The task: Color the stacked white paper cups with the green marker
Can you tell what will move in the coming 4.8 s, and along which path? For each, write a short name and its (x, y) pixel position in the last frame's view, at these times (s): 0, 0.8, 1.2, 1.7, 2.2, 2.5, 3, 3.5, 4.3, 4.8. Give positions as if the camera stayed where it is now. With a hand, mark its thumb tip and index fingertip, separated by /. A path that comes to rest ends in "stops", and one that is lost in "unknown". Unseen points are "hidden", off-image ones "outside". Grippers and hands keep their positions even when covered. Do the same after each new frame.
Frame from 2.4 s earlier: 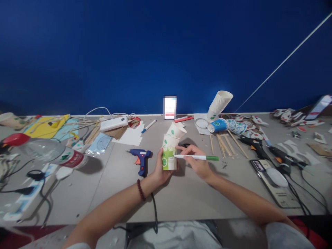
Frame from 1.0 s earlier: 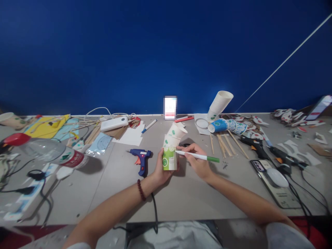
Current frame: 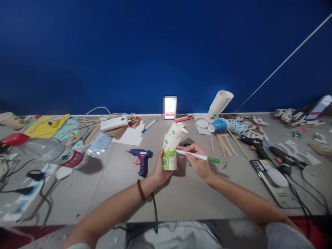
green marker with white barrel: (198, 156) (198, 158) (198, 162) (192, 162) stops
left hand: (164, 147)/(174, 153) (164, 147)/(173, 154) (165, 147)/(174, 152) (162, 145)/(171, 148) stops
right hand: (185, 152)/(185, 153) (185, 155)/(187, 158) (185, 158)/(185, 159) (179, 160)/(179, 159) (178, 160)/(178, 158) (179, 162)/(179, 162) (179, 160)/(179, 158) (179, 161)/(179, 160) (178, 162)/(180, 162) (179, 160)/(180, 159)

